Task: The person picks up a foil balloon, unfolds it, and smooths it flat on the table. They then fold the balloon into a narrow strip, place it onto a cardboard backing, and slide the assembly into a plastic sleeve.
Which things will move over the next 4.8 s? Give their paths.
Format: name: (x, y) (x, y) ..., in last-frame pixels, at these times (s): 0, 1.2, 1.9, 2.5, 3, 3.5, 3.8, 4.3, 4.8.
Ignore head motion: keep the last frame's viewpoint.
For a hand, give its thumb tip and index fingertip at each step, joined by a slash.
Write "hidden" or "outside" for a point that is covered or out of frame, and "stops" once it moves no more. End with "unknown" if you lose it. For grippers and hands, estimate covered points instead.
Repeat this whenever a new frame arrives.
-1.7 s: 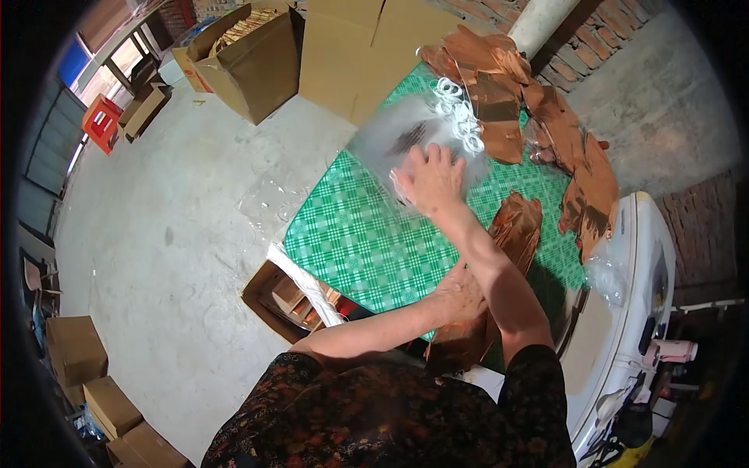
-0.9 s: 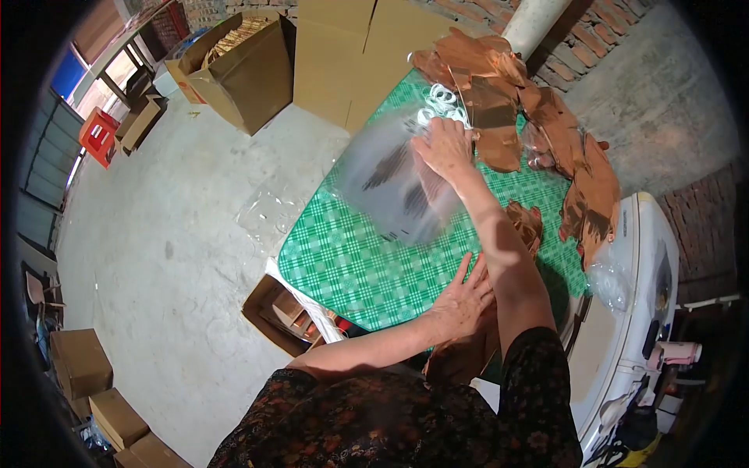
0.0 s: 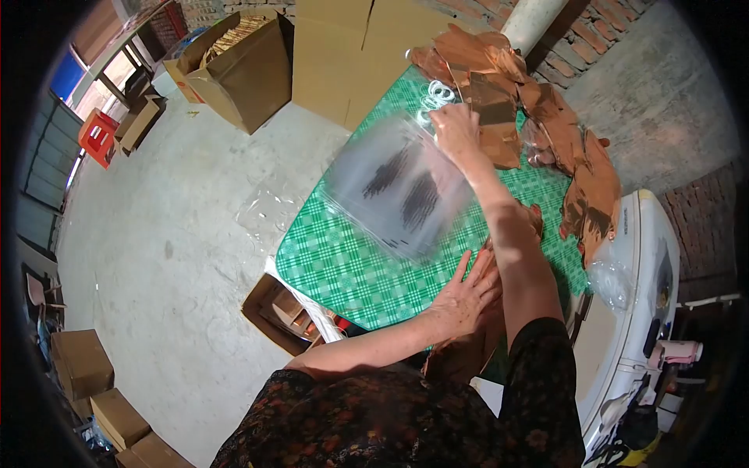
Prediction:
cardboard backing card: (593, 347) (593, 347) (593, 347) (593, 347) (593, 347) (593, 347) (593, 347) (573, 350) (572, 345)
stack of cardboard cards: (591, 351) (591, 351) (591, 351) (591, 351) (591, 351) (591, 351) (591, 351) (568, 354) (568, 347)
left hand: (482, 312)/(497, 283) (474, 309)/(487, 280) (485, 315)/(498, 282) (494, 311)/(504, 274) (496, 315)/(510, 286) stops
right hand: (434, 121)/(430, 115) (389, 241)/(383, 200) (396, 194)/(427, 150) (385, 243)/(379, 205) (542, 303)/(568, 285) (561, 357)/(579, 354) (568, 371)/(589, 365) (576, 395)/(580, 401) (599, 379)/(599, 382)

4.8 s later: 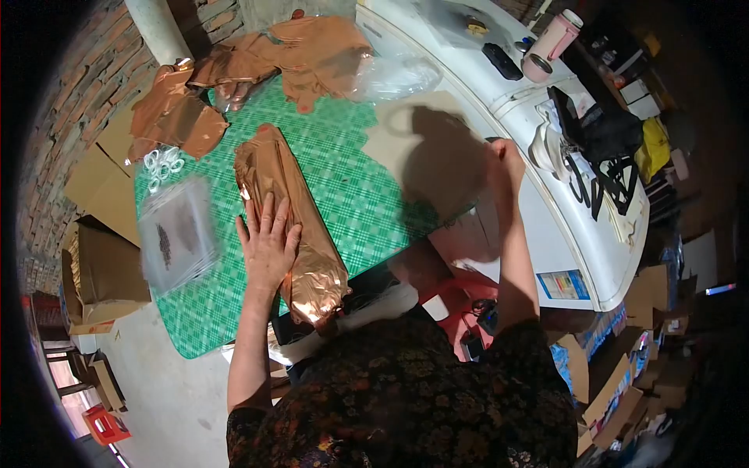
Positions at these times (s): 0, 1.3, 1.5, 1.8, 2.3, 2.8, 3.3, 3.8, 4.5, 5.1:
cardboard backing card: (431, 154) (433, 147) (429, 145) (424, 142) (250, 175) (263, 168) (266, 160) (266, 160) (266, 172) (270, 175)
right hand: (489, 146)/(493, 148) (422, 181)/(425, 170) (424, 171)/(423, 164) (420, 178)/(422, 173) (266, 206)/(254, 191) (275, 201)/(265, 197) (274, 186)/(266, 182) (278, 185)/(265, 183) (280, 198)/(268, 197) (325, 243)/(309, 226)

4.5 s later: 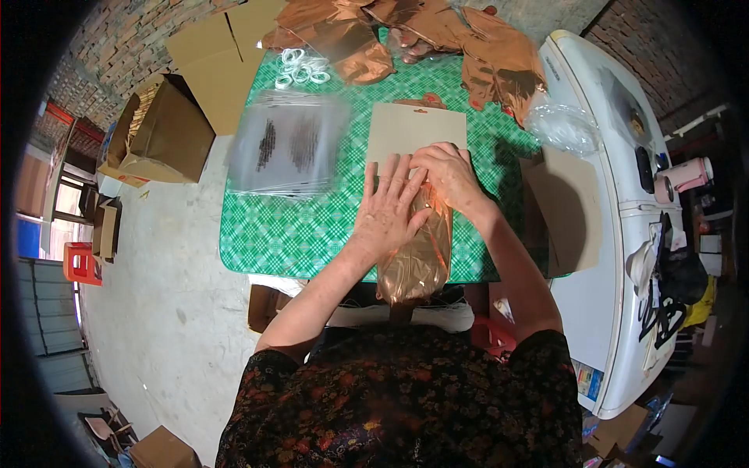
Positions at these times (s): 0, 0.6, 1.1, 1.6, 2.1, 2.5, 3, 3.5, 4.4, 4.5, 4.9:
copper foil balloon folded into a strip: (417, 199) (417, 199) (415, 212) (416, 207) (426, 136) (420, 139) (443, 152) (418, 210) (417, 215) (417, 216) (420, 222)
left hand: (429, 211)/(421, 167) (424, 202)/(419, 170) (407, 181)/(418, 171) (400, 171)/(416, 162) (393, 124)/(396, 137) (406, 158)/(406, 144) (396, 196)/(406, 152) (392, 195)/(417, 172) (393, 192)/(412, 168) (397, 199)/(410, 167) (385, 206)/(404, 179)
right hand: (426, 174)/(415, 165) (449, 241)/(445, 217) (445, 278)/(430, 257) (450, 231)/(449, 219) (457, 102)/(449, 108) (451, 123)/(449, 132) (451, 202)/(448, 187) (475, 213)/(455, 183) (459, 200)/(449, 182) stops

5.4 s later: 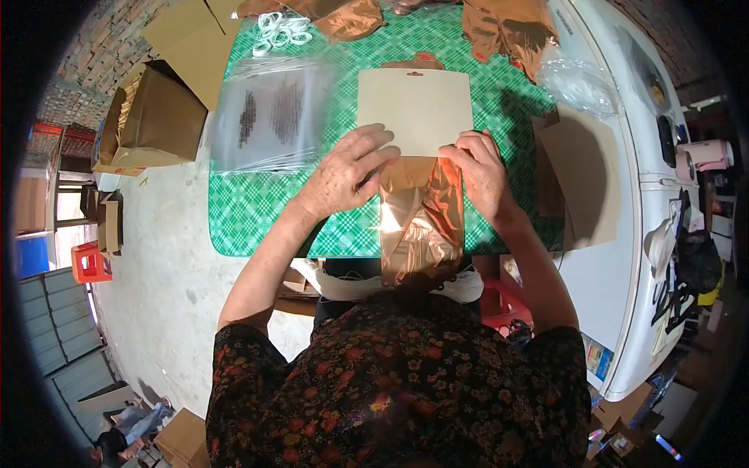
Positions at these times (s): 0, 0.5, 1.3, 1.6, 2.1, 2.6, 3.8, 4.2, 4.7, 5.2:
copper foil balloon folded into a strip: (421, 191) (424, 197) (420, 153) (417, 102) (416, 110) (413, 110) (410, 119) stops
cardboard backing card: (414, 112) (417, 117) (412, 112) (409, 113) (406, 115) (403, 116) (394, 129) (396, 128) (399, 144) (399, 144)
left hand: (370, 175)/(395, 152) (371, 176)/(394, 158) (376, 178)/(388, 159) (384, 164)/(383, 156) (381, 147)/(380, 142) (378, 115)/(370, 112) (411, 144)/(414, 108) (415, 155)/(418, 118) (403, 168)/(399, 123) (390, 204)/(383, 154)
right hand: (457, 167)/(449, 152) (482, 256)/(458, 219) (456, 165)/(452, 163) (475, 88)/(467, 78) (450, 129)/(451, 122) (445, 126)/(450, 132) (445, 121)/(449, 127) (451, 126)/(457, 122) (462, 170)/(474, 146) (454, 192)/(467, 177)

